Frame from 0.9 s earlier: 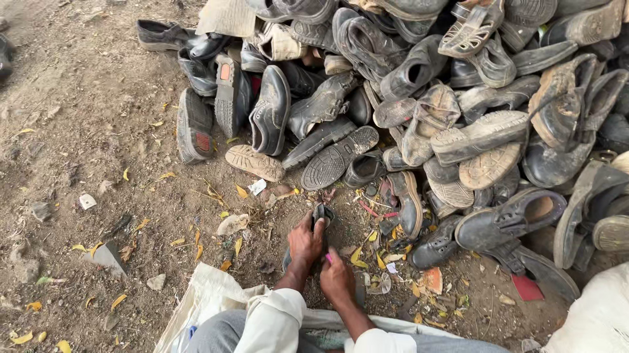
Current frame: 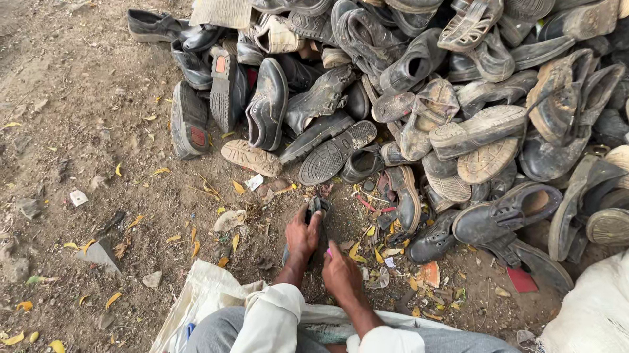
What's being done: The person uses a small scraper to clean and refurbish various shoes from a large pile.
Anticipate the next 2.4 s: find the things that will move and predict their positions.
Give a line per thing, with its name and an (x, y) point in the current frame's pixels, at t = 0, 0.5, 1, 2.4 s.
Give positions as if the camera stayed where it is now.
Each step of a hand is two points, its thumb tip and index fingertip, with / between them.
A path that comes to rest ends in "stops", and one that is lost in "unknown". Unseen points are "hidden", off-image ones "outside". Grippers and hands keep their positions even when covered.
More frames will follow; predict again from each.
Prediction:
small dark shoe: (313, 229) (313, 228) (311, 233) (308, 217)
left hand: (318, 212)/(305, 203) (314, 210)/(305, 203) (313, 214)/(310, 214) (322, 212)/(297, 184)
right hand: (327, 256)/(332, 243) (325, 265)/(329, 254) (324, 267)/(326, 256) (332, 255)/(334, 243)

